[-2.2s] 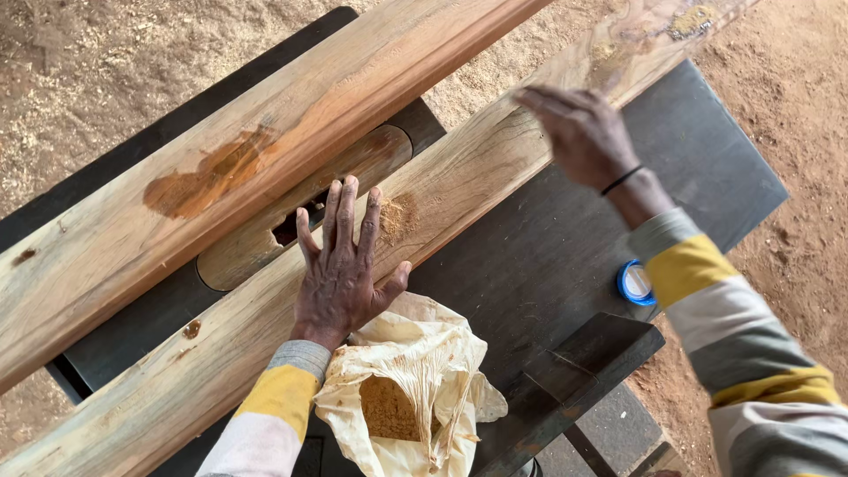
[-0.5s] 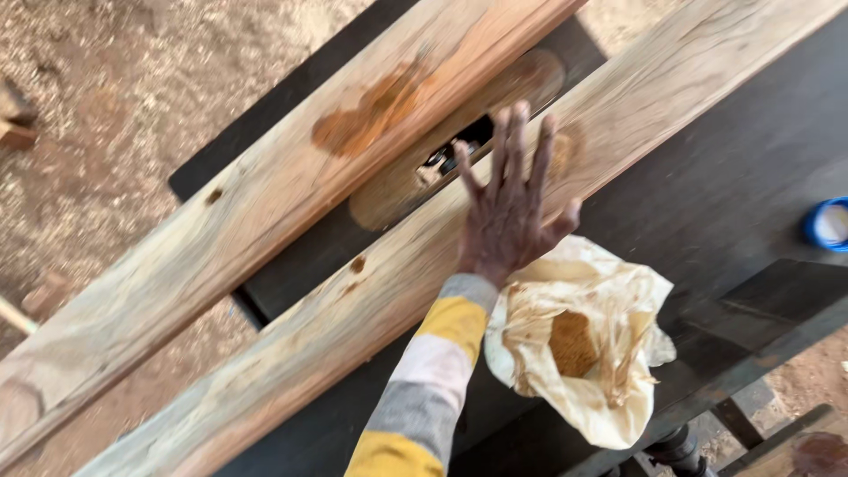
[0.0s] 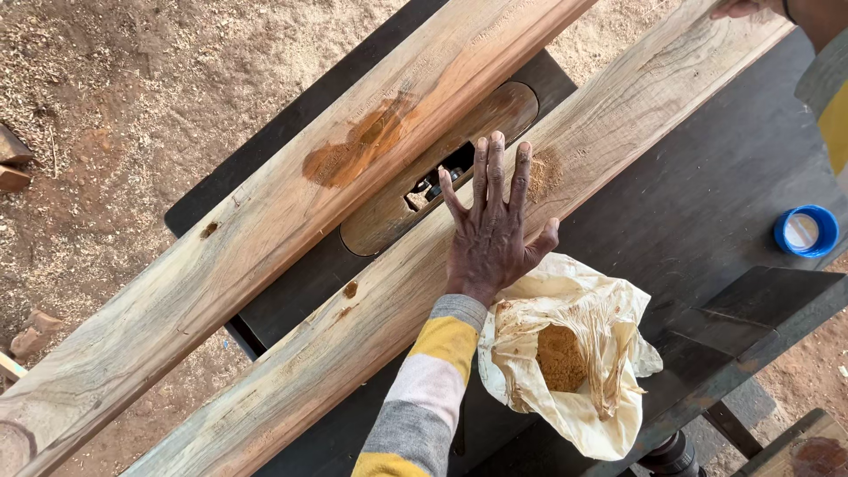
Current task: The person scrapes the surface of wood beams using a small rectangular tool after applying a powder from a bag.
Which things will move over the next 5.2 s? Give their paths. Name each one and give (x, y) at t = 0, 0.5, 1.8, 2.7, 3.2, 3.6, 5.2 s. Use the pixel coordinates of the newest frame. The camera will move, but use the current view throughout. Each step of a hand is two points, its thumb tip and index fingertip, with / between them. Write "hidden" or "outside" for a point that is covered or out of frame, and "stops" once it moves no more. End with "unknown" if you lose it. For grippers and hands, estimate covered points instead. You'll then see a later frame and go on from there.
small rectangular metal scraper: hidden hidden outside (759, 6) (752, 6) outside hidden
left hand: (553, 219)/(521, 145) (551, 216)/(519, 142) (539, 231)/(508, 163) stops

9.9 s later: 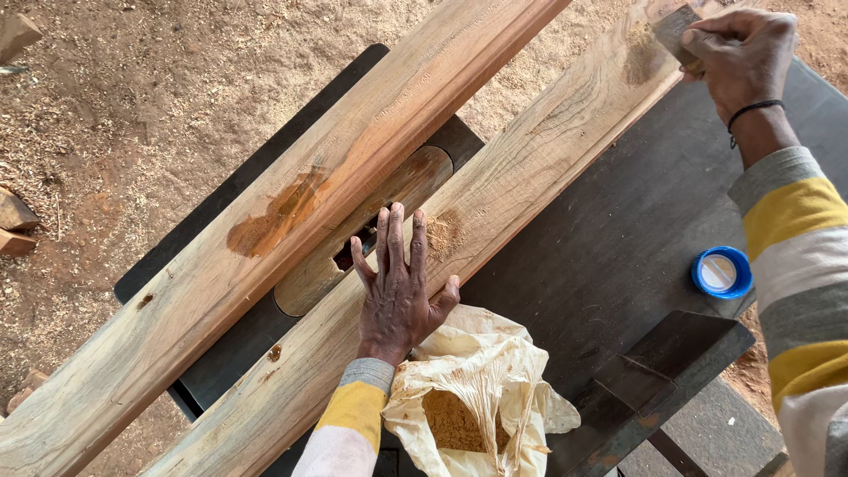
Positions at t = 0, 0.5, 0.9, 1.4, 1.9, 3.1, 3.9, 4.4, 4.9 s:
small rectangular metal scraper: (680, 36) (688, 30) (732, 62) (693, 347) (491, 422) outside hidden hidden (217, 181)
left hand: (453, 277)/(416, 214) (451, 277)/(412, 214) (447, 280)/(387, 222) (275, 421)/(272, 437) outside outside outside/(5, 446) (34, 442)/(52, 428) (51, 431)/(58, 394)
right hand: (692, 36)/(694, 30) (704, 25)/(708, 17) (752, 92)/(768, 95) (710, 358)/(701, 343) (527, 464)/(508, 435) outside (146, 410)/(145, 389) (170, 302)/(180, 285) (214, 182)/(215, 171)

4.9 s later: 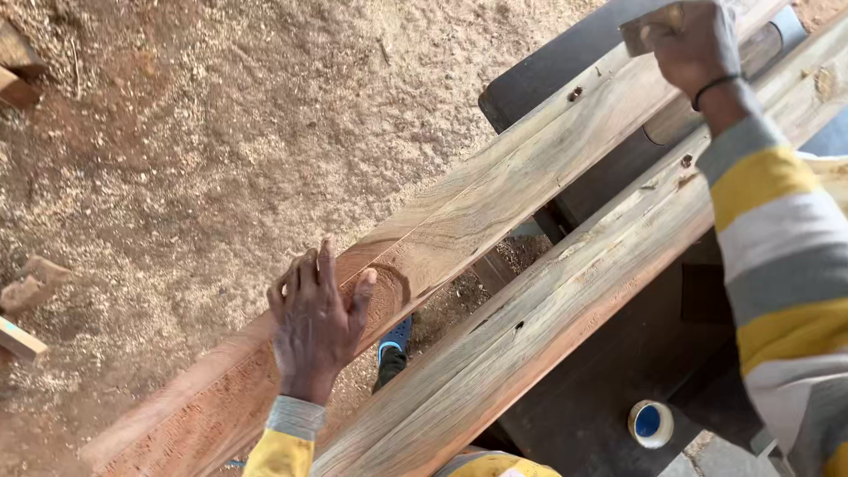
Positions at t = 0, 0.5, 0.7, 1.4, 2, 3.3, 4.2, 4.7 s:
small rectangular metal scraper: (652, 29) (601, 44) (591, 53) (577, 133) (548, 122) (600, 53) (595, 36) (602, 50)
right hand: (653, 29)/(652, 19) (605, 48)/(603, 44) (590, 53)/(586, 45) (573, 136)/(566, 123) (559, 127)/(547, 109) (606, 31)/(619, 31) (590, 38)/outside (606, 54)/(599, 28)

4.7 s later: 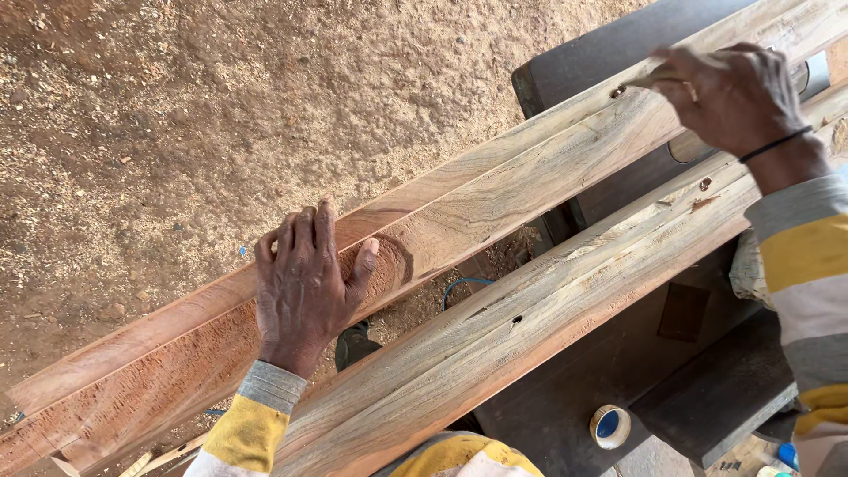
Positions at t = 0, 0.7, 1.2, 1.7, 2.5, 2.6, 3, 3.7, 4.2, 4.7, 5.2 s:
small rectangular metal scraper: (659, 80) (644, 107) (638, 105) (640, 101) (668, 105) (660, 127) (623, 276) (646, 417) outside outside (747, 473)
left hand: (372, 246)/(324, 205) (376, 247)/(328, 203) (376, 247)/(329, 204) (374, 246)/(326, 205) (371, 239)/(319, 196) (371, 239)/(319, 192) (370, 257)/(337, 208) outside outside (574, 437)/(568, 402) (551, 386)/(533, 337)
right hand: (662, 85)/(663, 57) (662, 120)/(656, 117) (658, 119)/(651, 117) (665, 115)/(649, 105) (676, 104)/(690, 84) (667, 126)/(694, 100) (642, 299)/(649, 283) (627, 435)/(628, 425) outside outside outside/(763, 464)

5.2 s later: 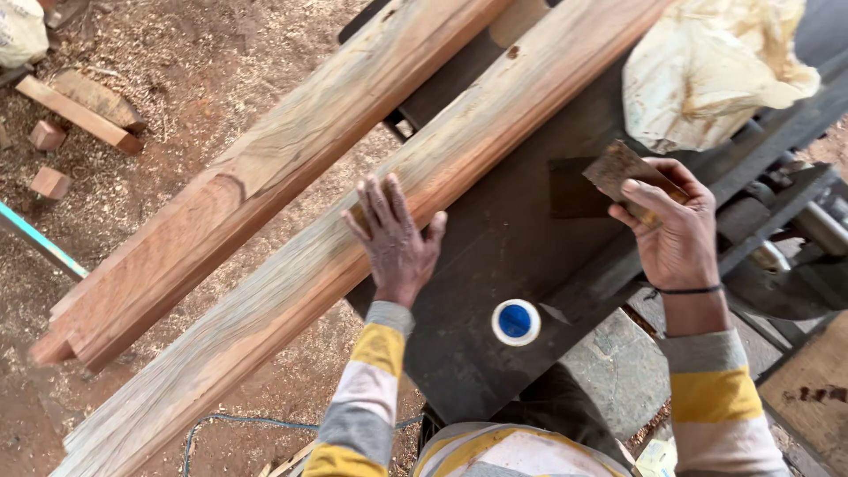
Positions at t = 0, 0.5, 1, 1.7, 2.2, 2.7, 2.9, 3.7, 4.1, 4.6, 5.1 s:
small rectangular metal scraper: (631, 180) (683, 115) (573, 13) (511, 47) (513, 44) (534, 8) (530, 2) outside (396, 32) (380, 46) (408, 26)
left hand: (441, 214)/(386, 177) (467, 182)/(396, 150) (478, 190)/(411, 135) (478, 186)/(409, 135) (478, 183)/(410, 135) (478, 186)/(412, 134) (476, 182)/(408, 132) (482, 188)/(416, 140) (481, 179)/(410, 134) (403, 181)/(374, 141) (333, 119)/(302, 100)
right hand: (633, 183)/(643, 163) (684, 121)/(687, 101) (579, 20)/(570, 5) (535, 43)/(510, 47) (538, 35)/(518, 47) (534, 14)/(525, 10) (533, 7)/outside outside (404, 34)/(390, 22) (396, 55)/(381, 55) (408, 10)/(412, 11)

